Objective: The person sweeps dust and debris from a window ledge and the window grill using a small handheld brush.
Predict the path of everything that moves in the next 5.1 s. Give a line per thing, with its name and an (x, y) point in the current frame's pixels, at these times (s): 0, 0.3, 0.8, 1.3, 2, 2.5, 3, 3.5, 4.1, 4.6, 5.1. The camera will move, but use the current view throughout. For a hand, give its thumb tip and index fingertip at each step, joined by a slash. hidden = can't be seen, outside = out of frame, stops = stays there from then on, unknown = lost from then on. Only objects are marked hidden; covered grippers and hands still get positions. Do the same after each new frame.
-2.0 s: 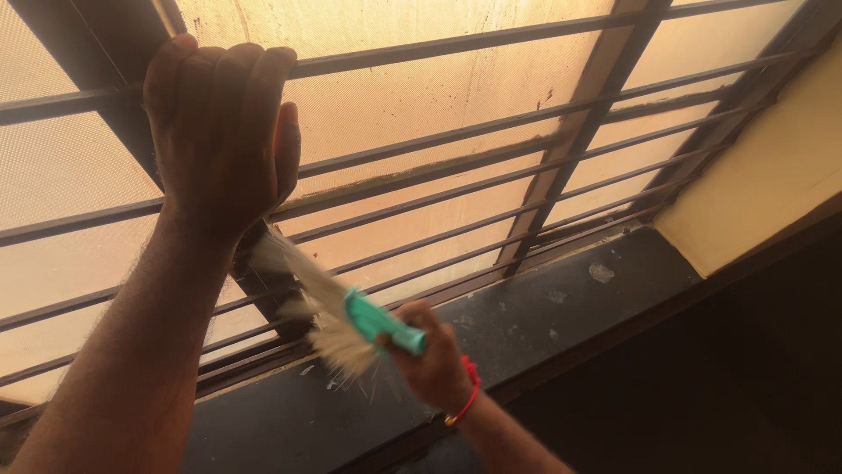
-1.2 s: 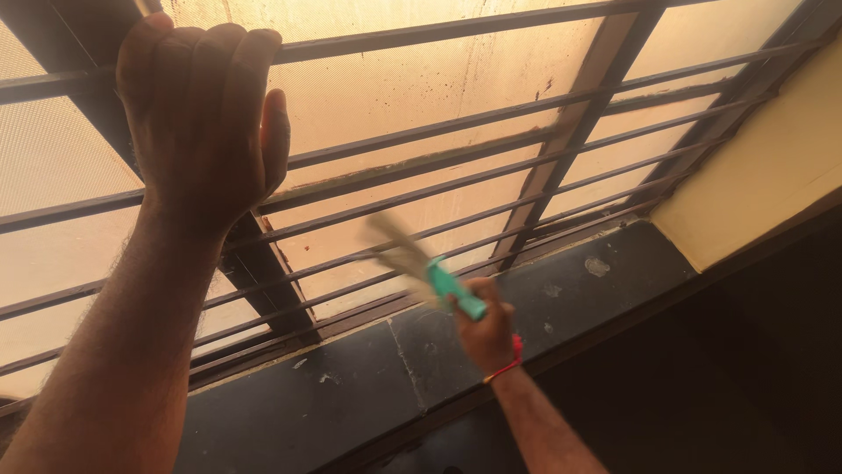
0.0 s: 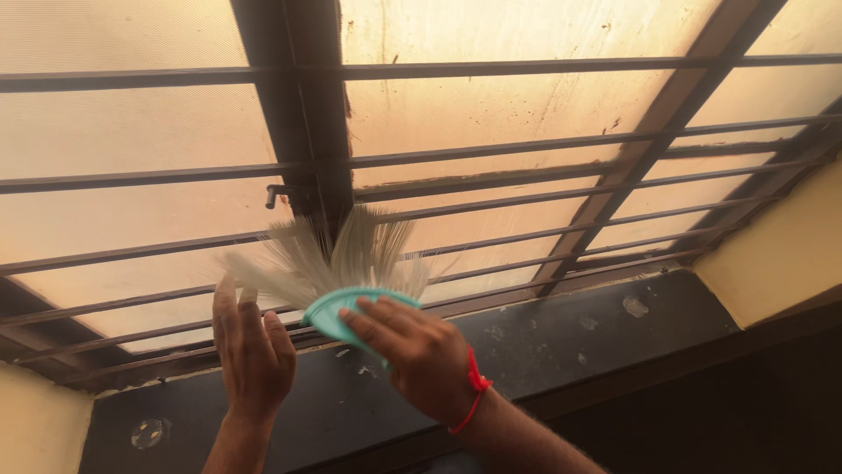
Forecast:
teal hand brush with white bristles: (345, 298) (455, 189) (435, 165) (488, 180) (831, 205) (716, 193) (581, 227) (774, 225) (766, 221) (680, 235) (642, 266)
left hand: (269, 316)/(254, 279) (233, 328)/(218, 296) (272, 271)/(239, 223) (285, 264)/(263, 225) (404, 223)/(392, 174) (449, 195)/(430, 162) (432, 194)/(413, 164) (438, 195)/(419, 166) (514, 197)/(501, 148) (593, 164)/(573, 134) (580, 170)/(561, 136)
right hand: (377, 329)/(345, 304) (467, 226)/(490, 197) (445, 200)/(477, 170) (496, 205)/(531, 182) (808, 244)/outside (732, 223)/(753, 203) (619, 266)/(615, 243) (764, 245)/(801, 227) (763, 248)/(799, 230) (710, 269)/(709, 246) (669, 301)/(667, 272)

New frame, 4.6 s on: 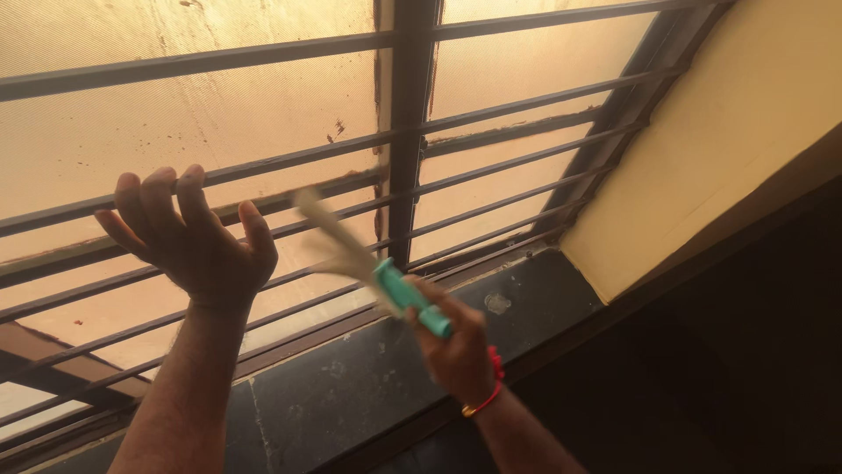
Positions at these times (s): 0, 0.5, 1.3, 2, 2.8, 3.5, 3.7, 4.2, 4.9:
teal hand brush with white bristles: (382, 273) (341, 317) (325, 355) (318, 362) (462, 276) (473, 236) (694, 140) (653, 111) (614, 166)
left hand: (239, 209)/(196, 176) (231, 216)/(183, 180) (230, 217)/(179, 177) (236, 226)/(177, 179) (355, 243)/(328, 209) (339, 239)/(320, 209) (343, 239)/(327, 209) (363, 241)/(332, 215) (367, 234)/(348, 212)
right hand: (414, 310)/(417, 280) (380, 352)/(369, 320) (368, 366)/(356, 336) (360, 377)/(353, 344) (483, 297)/(490, 270) (509, 266)/(509, 235) (670, 179)/(693, 147) (692, 160)/(667, 121) (631, 181)/(602, 174)

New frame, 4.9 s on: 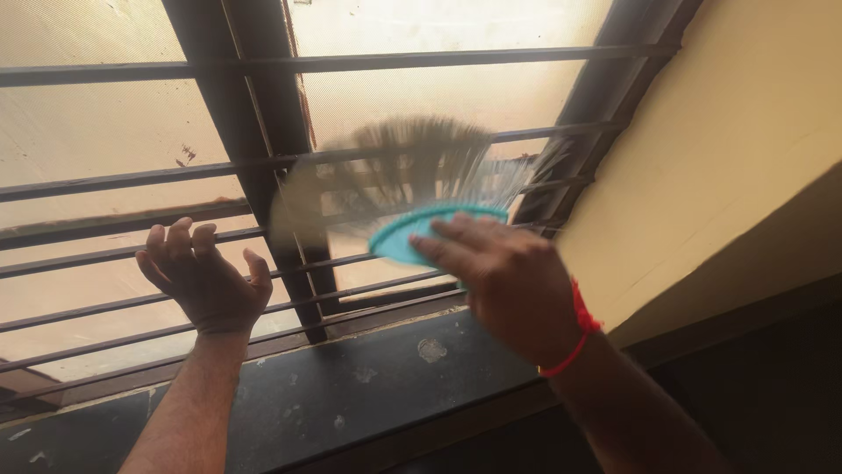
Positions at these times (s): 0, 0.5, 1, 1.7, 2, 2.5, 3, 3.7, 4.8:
teal hand brush with white bristles: (424, 215) (539, 131) (471, 290) (532, 225) (353, 342) (564, 288) (403, 335) (489, 316) (219, 391)
left hand: (242, 252)/(209, 228) (242, 252)/(210, 226) (239, 254)/(207, 226) (237, 258)/(201, 233) (235, 257)/(200, 235) (231, 259)/(199, 234) (246, 279)/(198, 241) (354, 425)/(321, 392) (106, 459)/(89, 445)
right hand: (446, 233)/(404, 222) (571, 194)/(543, 145) (502, 331)/(471, 301) (544, 279)/(543, 249) (393, 377)/(373, 346) (540, 324)/(563, 299) (447, 365)/(424, 341) (505, 335)/(490, 320) (232, 411)/(208, 401)

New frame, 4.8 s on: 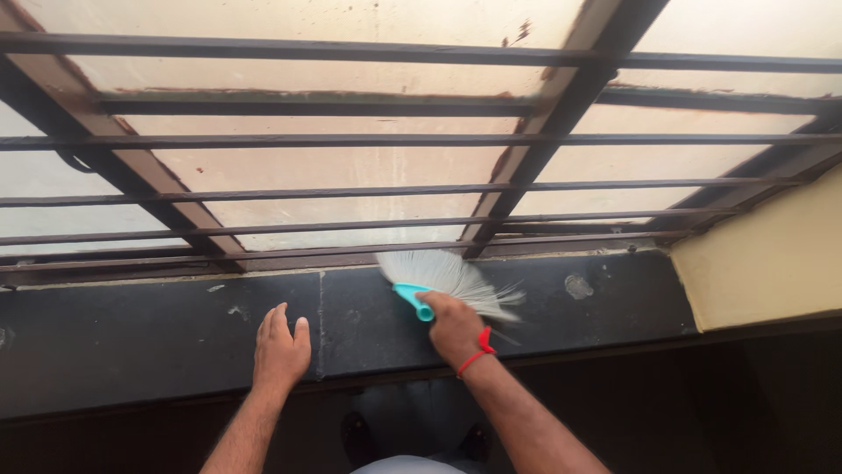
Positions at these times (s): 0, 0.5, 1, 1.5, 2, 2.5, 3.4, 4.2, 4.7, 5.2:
teal hand brush with white bristles: (424, 287) (456, 296) (549, 306) (710, 296) (799, 267) outside outside outside hidden outside
left hand: (302, 321)/(281, 305) (313, 299)/(295, 284) (509, 320)/(507, 278) (573, 273)/(576, 223) (559, 280)/(561, 232) (559, 283)/(562, 232) (536, 276)/(536, 222) outside outside outside
right hand: (435, 309)/(414, 295) (477, 310)/(484, 297) (580, 308)/(597, 302) (736, 293)/(756, 291) (804, 278)/(825, 266) outside outside unknown

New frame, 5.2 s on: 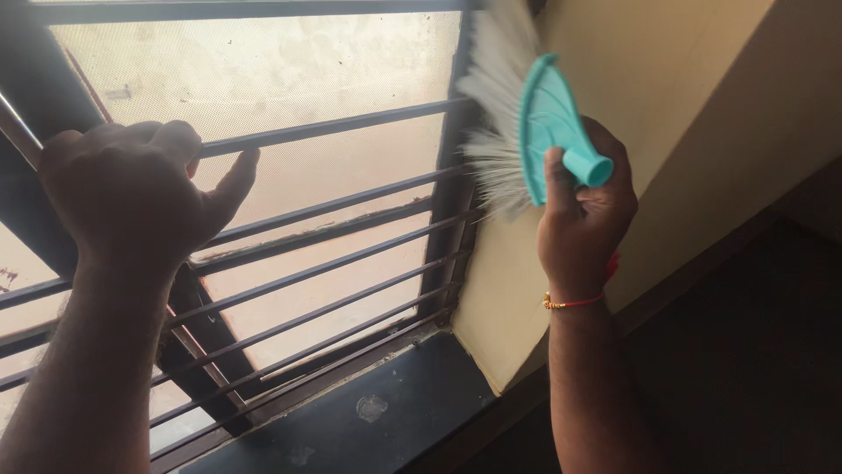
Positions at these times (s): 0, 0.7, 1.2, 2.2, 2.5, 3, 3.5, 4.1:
teal hand brush with white bristles: (529, 125) (420, 242) (377, 265) (452, 266) (432, 309) (290, 368) (338, 345) (355, 326)
left hand: (239, 157)/(175, 179) (222, 160)/(178, 172) (193, 168)/(163, 165) (198, 195)/(165, 146) (200, 198)/(167, 143) (201, 203)/(165, 147) (208, 202)/(176, 151) (265, 288)/(248, 234)
right hand: (552, 147)/(568, 120) (457, 268)/(465, 248) (411, 305)/(416, 289) (449, 305)/(460, 289) (444, 341)/(451, 330) (337, 397)/(332, 377) (354, 381)/(356, 364) (362, 357)/(371, 336)

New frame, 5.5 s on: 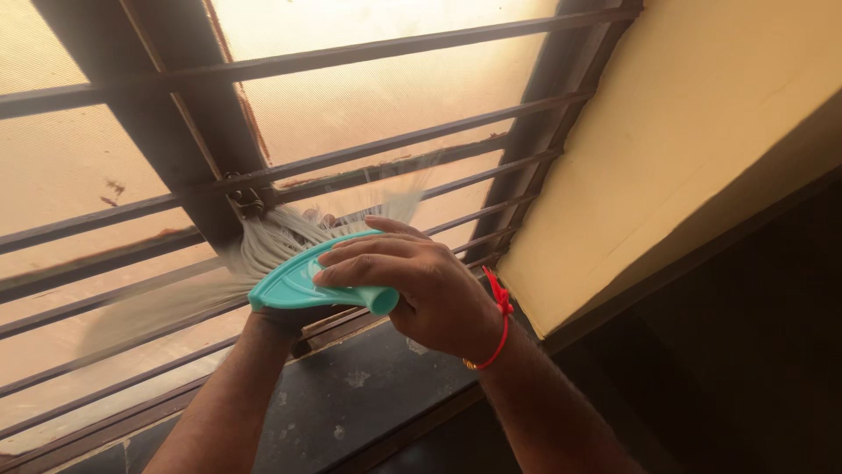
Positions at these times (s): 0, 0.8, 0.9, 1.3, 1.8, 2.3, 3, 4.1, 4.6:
teal hand brush with white bristles: (300, 263) (502, 195) (593, 181) (443, 261) (405, 300) (331, 331) (308, 370) outside (87, 335)
left hand: (338, 264)/(328, 225) (334, 255)/(321, 217) (335, 254)/(321, 217) (344, 253)/(327, 219) (342, 258)/(333, 219) (255, 389)/(229, 345) (215, 351)/(207, 366) (136, 391)/(146, 387) (106, 392)/(115, 396)
right hand: (366, 287)/(338, 285) (533, 220)/(544, 200) (595, 215)/(607, 198) (483, 295)/(485, 275) (444, 331)/(442, 310) (347, 358)/(354, 337) (321, 399)/(323, 376) outside/(15, 447) (83, 403)/(101, 376)

